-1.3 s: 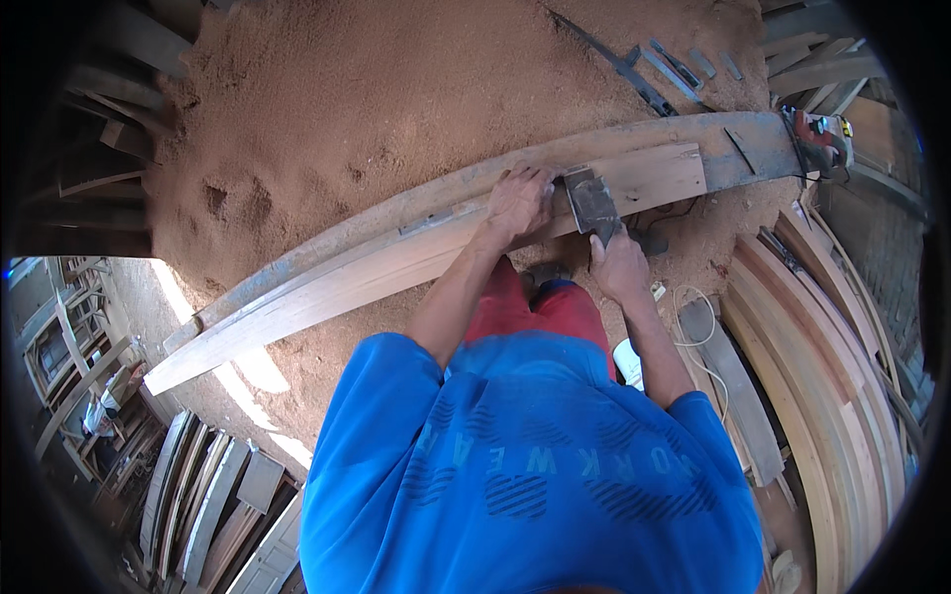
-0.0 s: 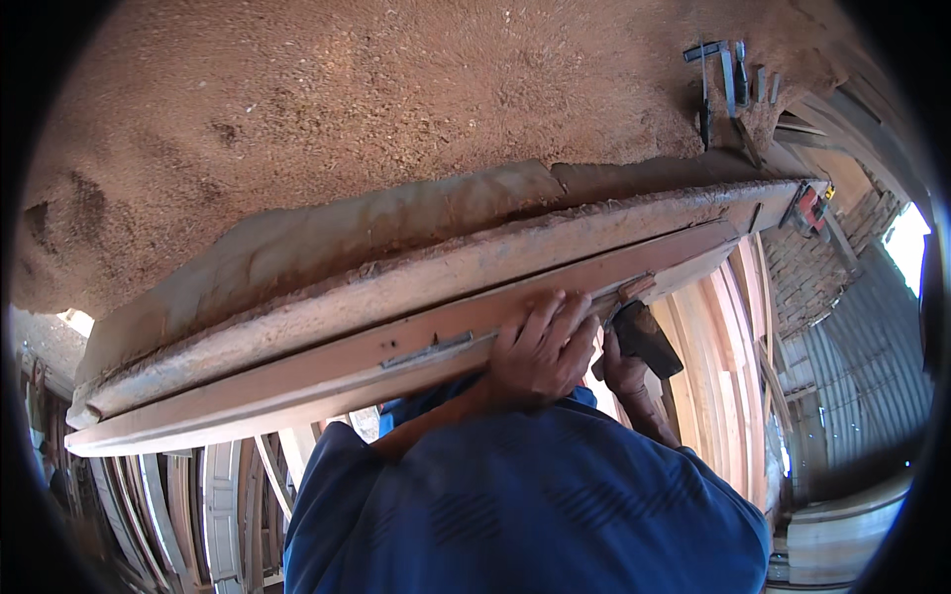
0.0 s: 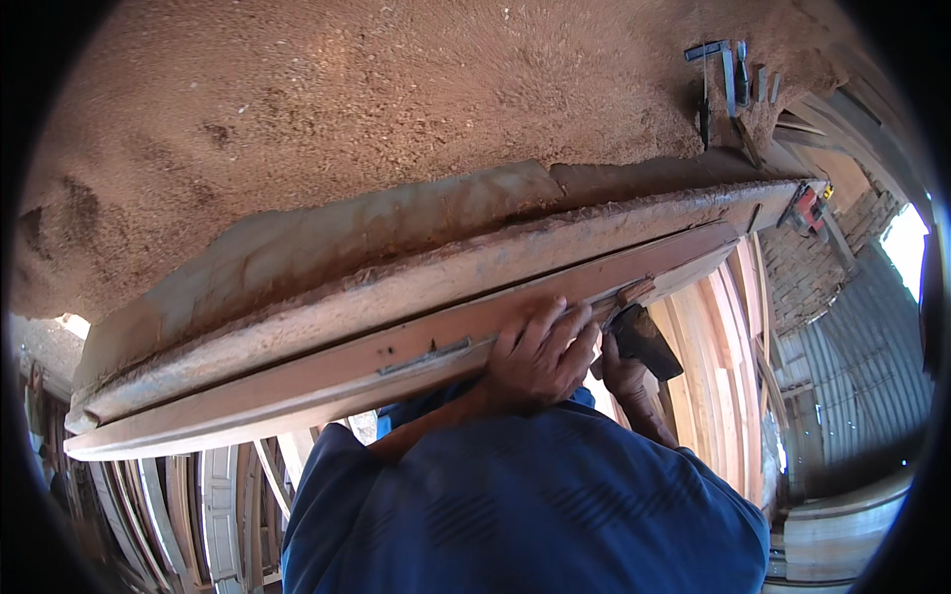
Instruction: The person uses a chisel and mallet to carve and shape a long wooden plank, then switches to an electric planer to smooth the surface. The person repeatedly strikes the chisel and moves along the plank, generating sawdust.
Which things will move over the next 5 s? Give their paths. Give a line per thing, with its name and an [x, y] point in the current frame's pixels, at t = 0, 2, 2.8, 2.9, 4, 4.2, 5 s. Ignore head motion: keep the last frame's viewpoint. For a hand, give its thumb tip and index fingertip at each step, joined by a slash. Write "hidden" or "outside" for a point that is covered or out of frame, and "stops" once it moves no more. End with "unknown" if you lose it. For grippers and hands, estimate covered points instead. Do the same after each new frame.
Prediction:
dark wooden mallet: [645, 345] [645, 332] [660, 334] [626, 307] [629, 296] [617, 307] [586, 338]
small dark wood block: [630, 296] [604, 262] [607, 261] [600, 261] [596, 245] [600, 239] [607, 261]
left hand: [586, 353]/[588, 327] [569, 253]/[604, 230] [562, 254]/[598, 228] [564, 258]/[602, 230] [560, 246]/[591, 220] [560, 244]/[590, 216] [592, 276]/[628, 220]
right hand: [603, 340]/[602, 325] [622, 363]/[640, 332] [622, 350]/[634, 329] [600, 330]/[615, 315] [599, 335]/[610, 320] [595, 335]/[605, 321] [569, 347]/[558, 346]

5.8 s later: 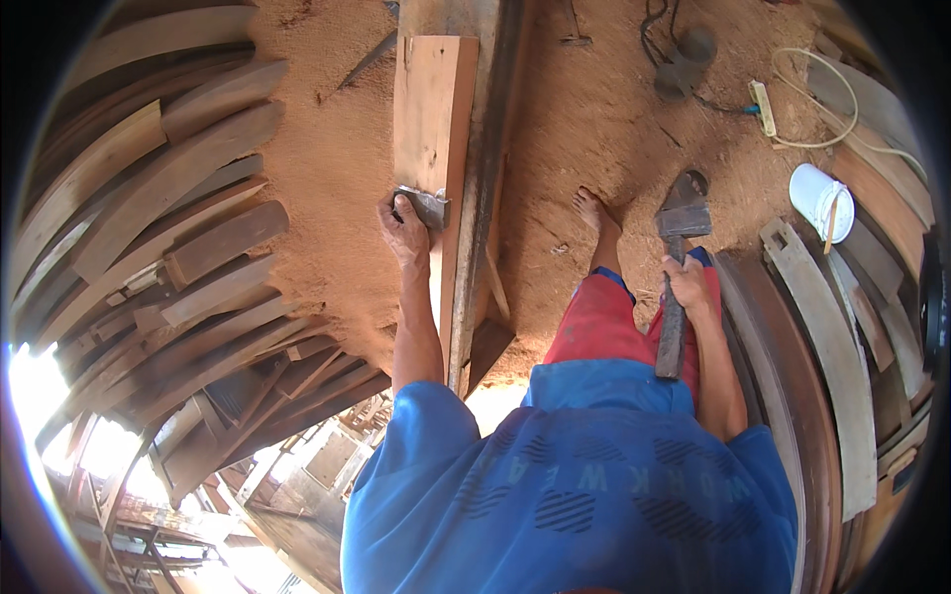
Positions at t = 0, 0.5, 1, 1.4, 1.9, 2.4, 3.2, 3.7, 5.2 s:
dark wooden mallet: [679, 242] [724, 198] [736, 165] [757, 122] [701, 178] [726, 126] [616, 148] [407, 48] [458, 129]
small dark wood block: [423, 208] [430, 205] [426, 204] [425, 211] [427, 209] [417, 207] [399, 223] [384, 220] [422, 209]
left hand: [400, 196]/[399, 196] [388, 198]/[398, 202] [395, 196]/[399, 196] [461, 216]/[397, 205] [463, 212]/[405, 190] [467, 210]/[440, 190] [454, 187]/[418, 173] [450, 193]/[416, 187] [492, 180]/[513, 178]
right hand: [663, 255]/[667, 264] [710, 210]/[707, 222] [727, 175]/[722, 184] [753, 140]/[748, 150] [704, 185]/[700, 199] [724, 134]/[717, 146] [620, 206]/[627, 195] [447, 95]/[451, 71] [473, 139]/[478, 116]

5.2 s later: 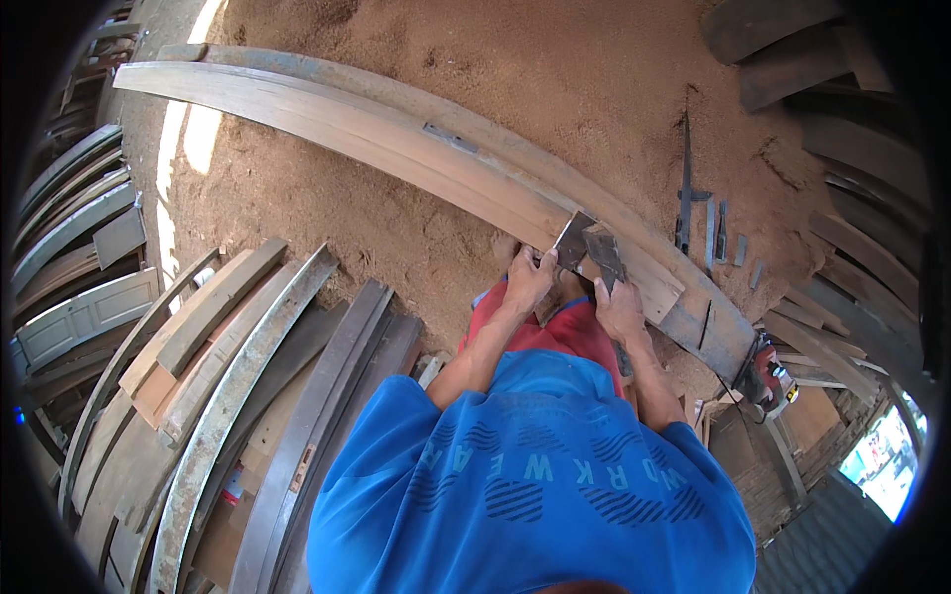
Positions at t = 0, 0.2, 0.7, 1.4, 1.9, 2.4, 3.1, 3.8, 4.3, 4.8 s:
dark wooden mallet: [606, 260] [612, 256] [596, 243] [588, 254] [624, 255] [603, 263] [590, 244] [596, 226] [640, 239] [621, 242]
left hand: [553, 250]/[545, 257] [552, 255]/[544, 264] [555, 251]/[550, 263] [556, 248]/[549, 262] [549, 257]/[528, 239] [543, 214]/[567, 202] [557, 213]/[550, 185] [552, 226]/[541, 235] [560, 241]/[556, 253] [562, 239]/[555, 252]
right hand: [599, 282]/[607, 277] [603, 281]/[608, 274] [596, 270]/[613, 261] [589, 275]/[606, 267] [613, 277]/[625, 268] [600, 291]/[613, 279] [594, 268]/[611, 256] [603, 253]/[613, 248] [622, 257]/[623, 234] [611, 258]/[610, 241]

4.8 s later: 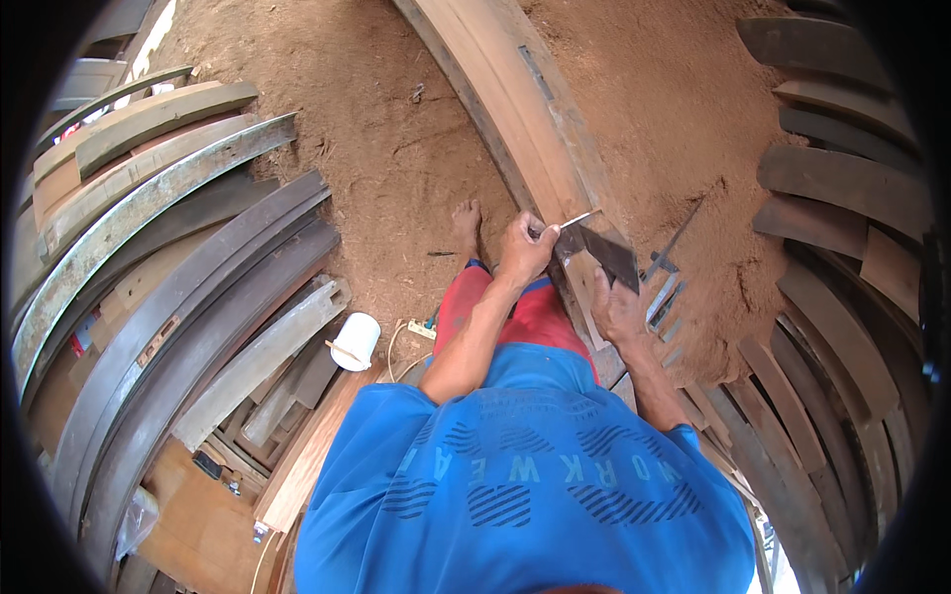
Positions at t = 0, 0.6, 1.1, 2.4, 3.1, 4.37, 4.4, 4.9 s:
dark wooden mallet: [612, 261] [580, 247] [581, 249] [598, 290] [606, 285] [607, 278] [609, 278] [600, 280]
small dark wood block: [574, 235] [593, 226] [585, 228] [601, 233] [587, 231] [577, 253] stops
left hand: [555, 229]/[541, 237] [529, 220]/[534, 227] [521, 215]/[529, 219] [568, 236]/[571, 198] [556, 210]/[552, 196] [557, 263]/[516, 222] stops
right hand: [597, 270]/[601, 256] [584, 272]/[590, 263] [585, 276]/[593, 276] [583, 324]/[607, 310] [599, 317]/[603, 305] [588, 288]/[590, 284] stops

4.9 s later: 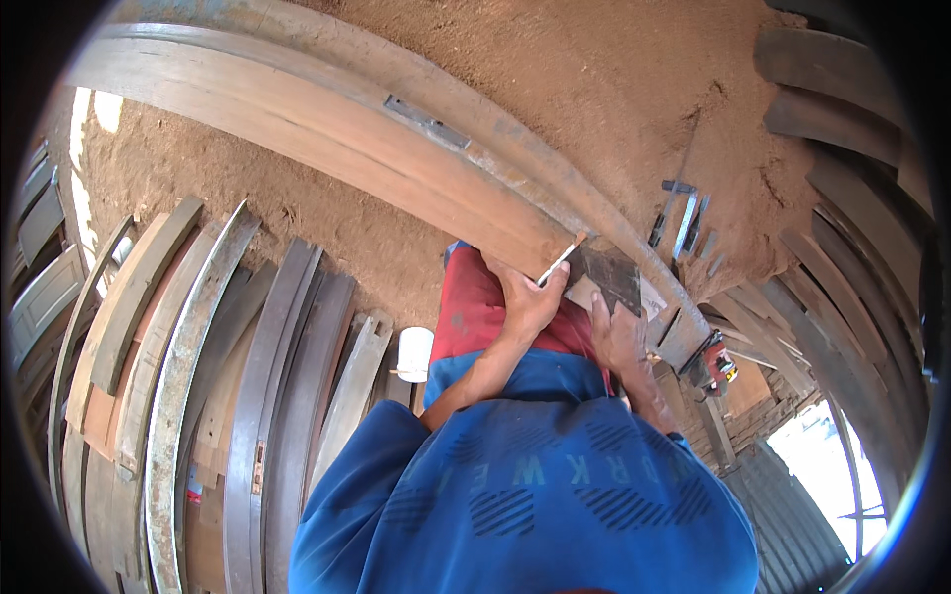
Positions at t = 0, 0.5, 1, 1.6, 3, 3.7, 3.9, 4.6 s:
dark wooden mallet: [611, 281] [622, 296] [611, 292] [590, 281] [687, 348] [687, 332] [698, 342] [695, 347]
small dark wood block: [569, 266] [575, 258] [566, 263] [566, 255] [546, 234] [539, 223] [546, 226] [563, 231]
left hand: [557, 265]/[503, 240] [550, 265]/[491, 235] [516, 275]/[500, 266] [544, 239]/[567, 223] [541, 261]/[536, 214] [532, 244]/[521, 202] [541, 250]/[527, 211] [558, 262]/[545, 225]
right hand: [596, 300]/[600, 285] [598, 306]/[604, 285] [589, 309]/[591, 289] [575, 292]/[584, 282] [672, 336]/[663, 342] [671, 332]/[683, 328] [677, 325]/[694, 316] [629, 298]/[659, 274]

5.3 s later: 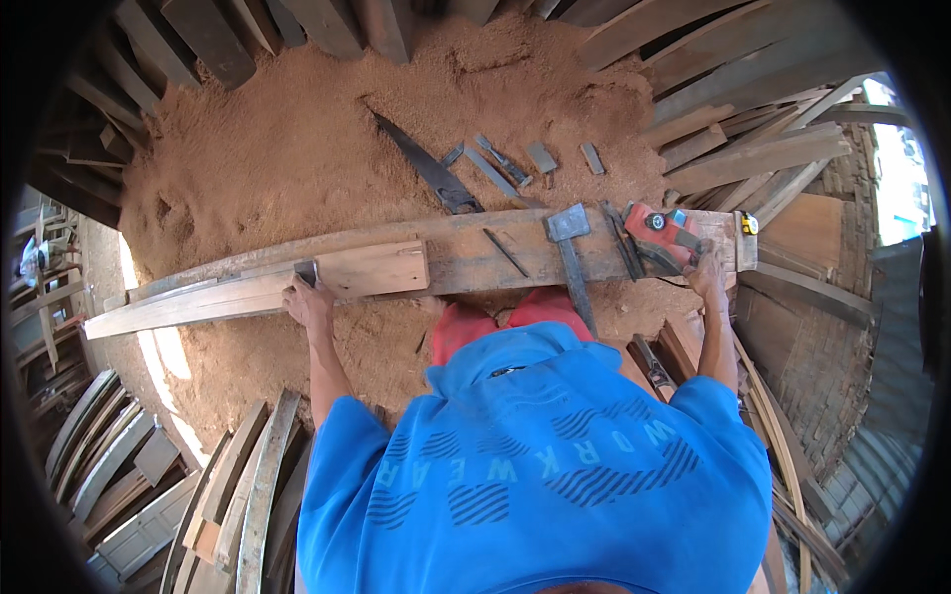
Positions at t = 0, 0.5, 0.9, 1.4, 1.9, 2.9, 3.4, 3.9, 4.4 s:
small dark wood block: [306, 275] [309, 278] [315, 278] [311, 281] [310, 292] stops
red electric planer: [666, 238] [661, 260] [653, 314] [420, 234] [320, 267] [300, 266] [327, 261] [320, 270] [291, 259]
left hand: [323, 282]/[297, 273] [351, 298]/[322, 294] [323, 287]/[330, 293] [330, 288]/[337, 294] [331, 302]/[342, 296] [347, 314]/[357, 303] [362, 324]/[370, 315] [359, 325]/[367, 317] [352, 311]/[356, 307]
right hand: [691, 265]/[706, 242] [677, 277]/[681, 278] [672, 302]/[672, 303] [447, 241]/[450, 240] [322, 268]/[350, 262] [298, 271]/[322, 264] [329, 263]/[351, 255] [320, 277]/[342, 266] [292, 257]/[317, 255]

